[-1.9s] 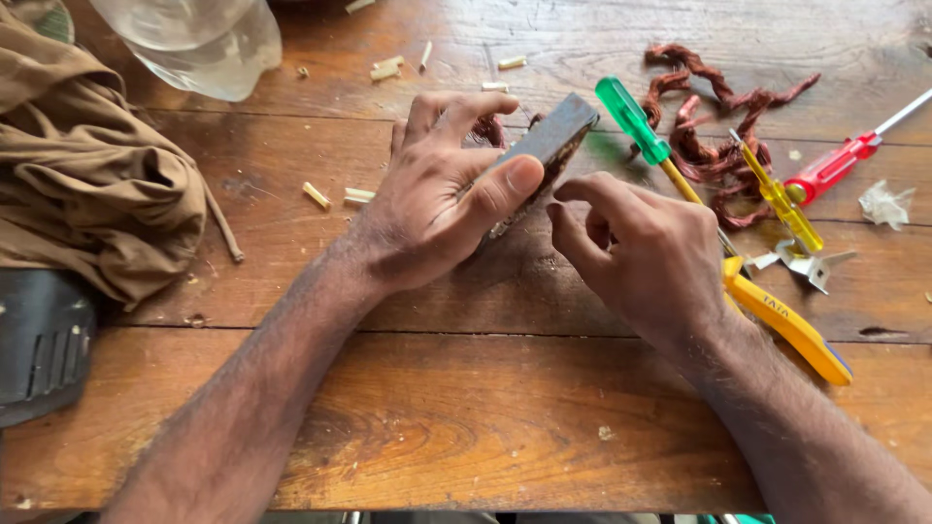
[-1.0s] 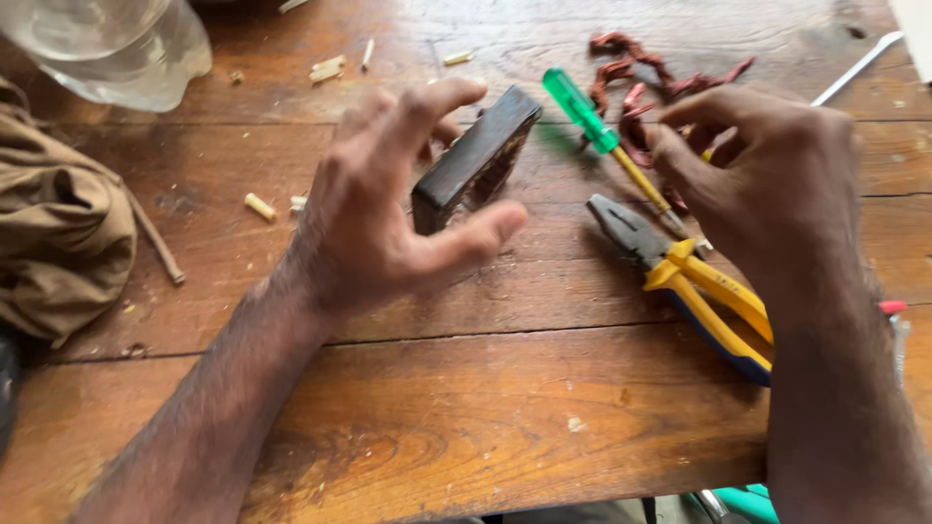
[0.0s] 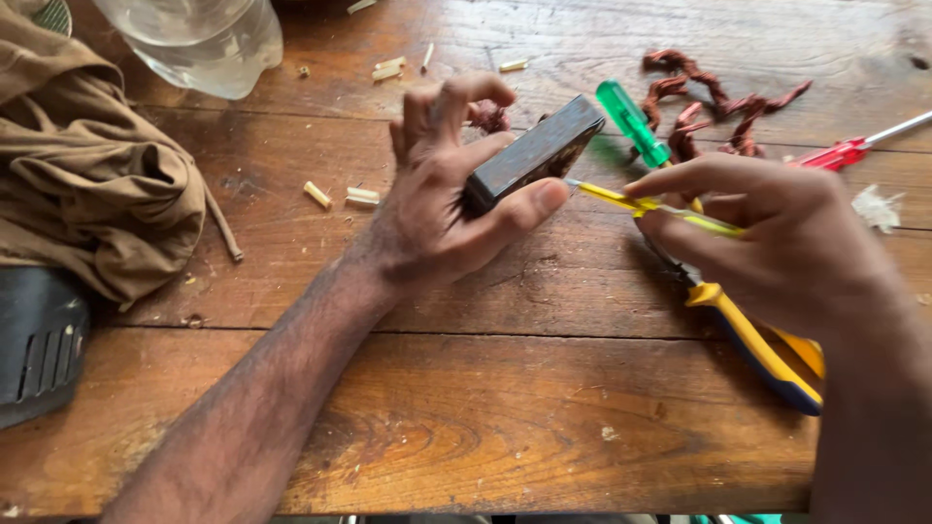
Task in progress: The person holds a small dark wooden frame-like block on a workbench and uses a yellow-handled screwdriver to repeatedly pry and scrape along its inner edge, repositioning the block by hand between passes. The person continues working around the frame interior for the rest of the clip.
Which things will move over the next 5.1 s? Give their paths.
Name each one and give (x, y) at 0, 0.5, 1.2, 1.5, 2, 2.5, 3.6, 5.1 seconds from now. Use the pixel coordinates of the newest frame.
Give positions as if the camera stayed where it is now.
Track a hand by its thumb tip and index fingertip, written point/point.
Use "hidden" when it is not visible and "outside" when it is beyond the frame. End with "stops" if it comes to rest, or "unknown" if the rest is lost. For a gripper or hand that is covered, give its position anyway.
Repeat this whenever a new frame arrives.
dark square frame block with copper windings: (534, 157) (530, 166) (525, 170) stops
yellow-handled screwdriver: (652, 208) (619, 244) (604, 250) (596, 249) (579, 254) (594, 239) (583, 247) (613, 240)
left hand: (550, 209)/(531, 166) (542, 212)/(520, 204) (541, 207)/(522, 201) (531, 211)/(514, 213) (537, 203)/(524, 171) (536, 198)/(512, 196) (541, 191)/(527, 199) (535, 200)/(511, 185)
right hand: (655, 233)/(633, 207) (594, 256)/(598, 220) (583, 263)/(584, 226) (575, 263)/(576, 228) (555, 263)/(554, 212) (562, 241)/(558, 198) (557, 254)/(553, 204) (586, 245)/(579, 200)

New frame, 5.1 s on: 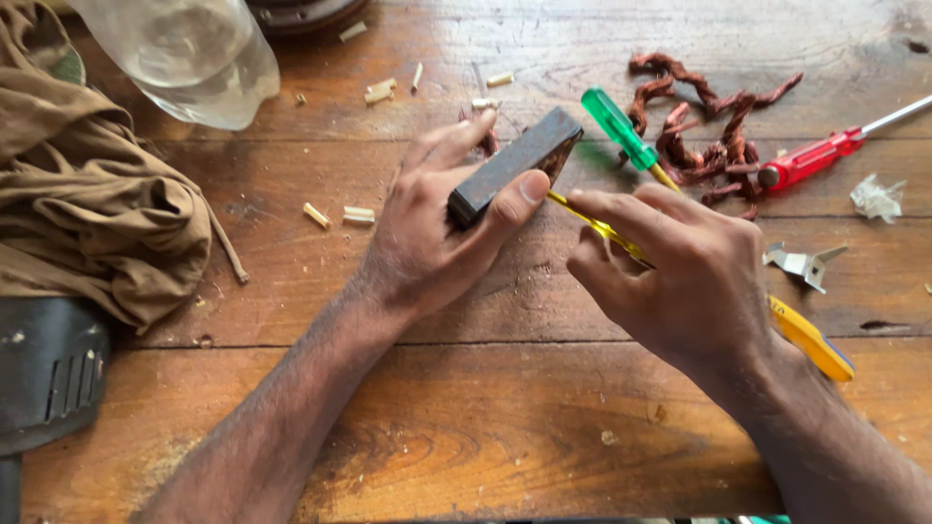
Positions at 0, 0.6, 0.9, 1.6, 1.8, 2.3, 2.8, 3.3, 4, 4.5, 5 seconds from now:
yellow-handled screwdriver: (607, 231) (588, 240) (601, 227) (602, 235) (601, 233) (603, 232) (597, 236) (596, 237) (603, 228) (598, 238) (594, 236)
left hand: (528, 196)/(510, 183) (528, 200)/(496, 222) (530, 197)/(500, 219) (524, 204)/(500, 216) (525, 201)/(501, 215) (526, 202)/(504, 211) (530, 197)/(514, 187) (529, 195)/(512, 184) (532, 195)/(507, 185) (531, 198)/(505, 151) (528, 189)/(518, 166)
right hand: (586, 238)/(574, 194) (574, 251)/(561, 210) (575, 236)/(561, 200) (574, 256)/(572, 212) (575, 252)/(573, 209) (575, 251)/(571, 210) (569, 253)/(566, 212) (569, 255)/(565, 214) (577, 245)/(573, 202) (570, 255)/(566, 209) (568, 251)/(564, 209)

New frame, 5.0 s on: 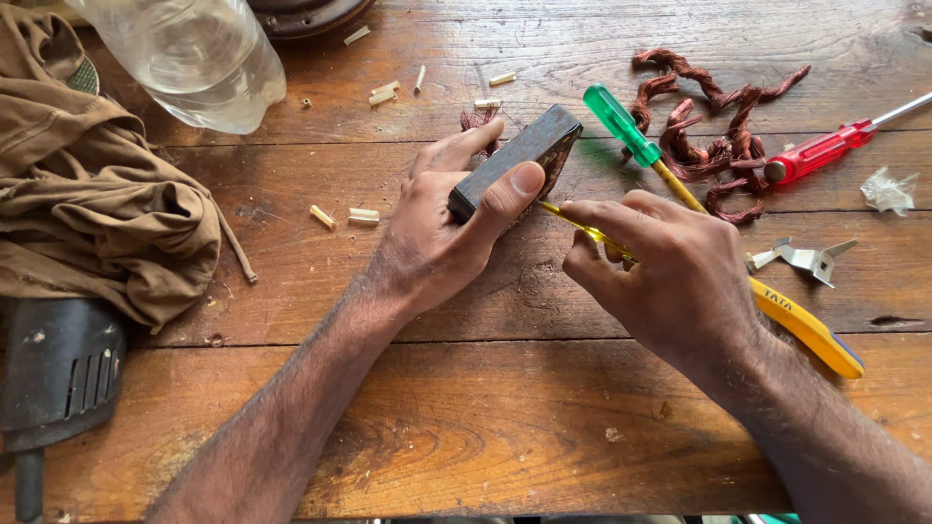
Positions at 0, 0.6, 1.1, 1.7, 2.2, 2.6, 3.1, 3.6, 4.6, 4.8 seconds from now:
dark square frame block with copper windings: (517, 160) (516, 163) (518, 163) (515, 161) (516, 162) (517, 179) (501, 177) (496, 181) (517, 181) (520, 187)
yellow-handled screwdriver: (596, 234) (597, 226) (603, 232) (597, 228) (597, 219) (604, 210) (621, 197) (620, 201) (607, 218) (607, 218)
left hand: (528, 189)/(519, 166) (526, 192)/(516, 178) (532, 192)/(514, 187) (526, 190)/(514, 188) (532, 188)/(514, 200) (446, 156)/(489, 157) (520, 219)/(514, 149) (507, 190)/(510, 172) (528, 140)/(504, 134) (557, 151)/(517, 93)
right hand: (570, 250)/(565, 208) (578, 234)/(567, 197) (578, 248)/(573, 210) (572, 242)/(566, 201) (573, 226)/(562, 184) (586, 211)/(571, 177) (604, 200)/(598, 165) (606, 204)/(602, 174) (590, 237)/(590, 210) (586, 239)/(585, 209)

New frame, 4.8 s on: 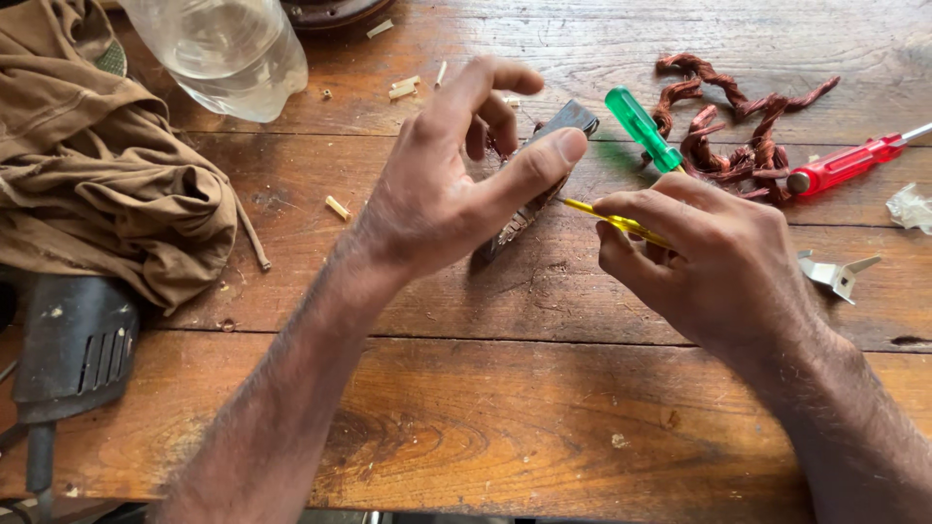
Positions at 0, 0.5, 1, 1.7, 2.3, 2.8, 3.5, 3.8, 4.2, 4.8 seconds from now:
dark square frame block with copper windings: (536, 186) (526, 163) (527, 157) stops
yellow-handled screwdriver: (622, 223) (617, 227) (595, 228) (617, 228) (616, 223) (619, 223) (614, 223) (623, 222) stops
left hand: (576, 151)/(537, 92) (577, 151)/(545, 98) (568, 150)/(532, 78) (576, 148)/(538, 86) (574, 150)/(543, 91) (577, 152)/(543, 94) (585, 140)/(552, 102) (587, 141)/(552, 106) (580, 154)/(546, 126) (572, 147)/(531, 125)
right hand: (600, 242)/(600, 212) (596, 241)/(598, 213) (581, 240)/(584, 215) (594, 232)/(596, 211) (592, 229)/(597, 207) (594, 228)/(599, 205) (592, 223)/(598, 203) (598, 214)/(600, 194) (598, 209)/(600, 196) (596, 205)/(597, 187)

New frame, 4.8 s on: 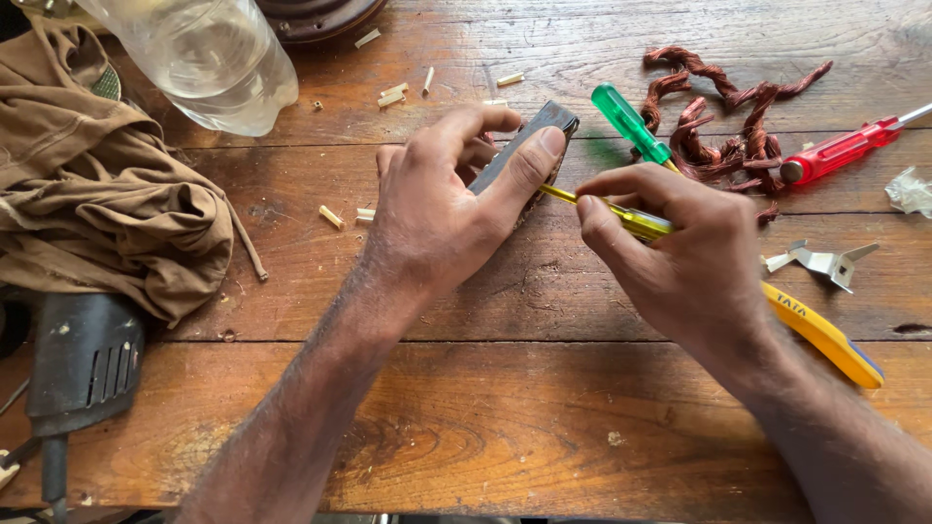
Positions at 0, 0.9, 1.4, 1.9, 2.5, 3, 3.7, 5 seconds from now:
dark square frame block with copper windings: (517, 153) (533, 146) (547, 133) (564, 135) (523, 157) (523, 160) (520, 170) (520, 185)
yellow-handled screwdriver: (615, 213) (623, 211) (603, 166) (616, 174) (629, 214) (632, 211) (624, 214) (616, 205)
left hand: (556, 147)/(519, 127) (567, 135)/(544, 108) (564, 142)/(551, 113) (575, 140)/(539, 141) (557, 170)/(539, 175) (540, 189)/(522, 182) (526, 212)/(528, 176) (493, 171)/(514, 173)
right hand: (586, 203)/(587, 185) (602, 206)/(604, 190) (613, 175)/(614, 175) (629, 186)/(634, 173) (600, 202)/(613, 185) (603, 200)/(617, 184) (595, 209)/(613, 191) (575, 192)/(573, 181)

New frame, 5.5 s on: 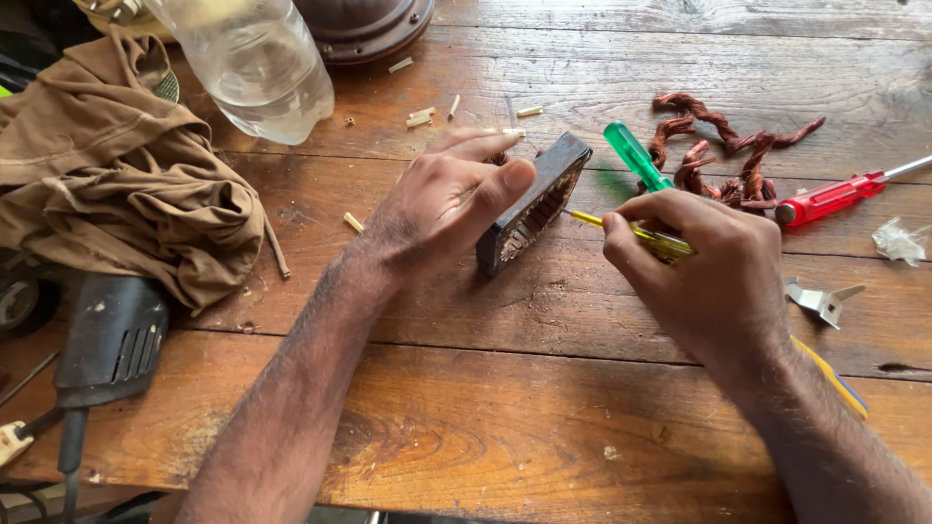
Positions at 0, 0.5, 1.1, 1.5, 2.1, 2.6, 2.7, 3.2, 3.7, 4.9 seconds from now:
dark square frame block with copper windings: (534, 204) (537, 202) (537, 195) (536, 187) (536, 186) (537, 185) (535, 184) (534, 185) (536, 187) (536, 192)
yellow-handled screwdriver: (635, 233) (623, 240) (616, 243) (590, 248) (594, 244) (586, 249) (586, 249) (590, 250) (625, 248) (609, 267)
left hand: (511, 184)/(508, 210) (524, 197)/(535, 210) (532, 206)/(517, 217) (539, 220)/(517, 211) (545, 210)/(525, 216) (545, 207)/(526, 218) (545, 207)/(521, 222) (544, 205)/(523, 222) (548, 209)/(521, 224) (541, 210)/(525, 214)
right hand: (608, 223)/(622, 210) (596, 233)/(608, 221) (588, 234)/(599, 222) (565, 253)/(562, 219) (567, 243)/(573, 221) (561, 252)/(567, 229) (561, 251)/(567, 228) (565, 259)/(573, 237) (590, 250)/(598, 234) (592, 273)/(592, 254)

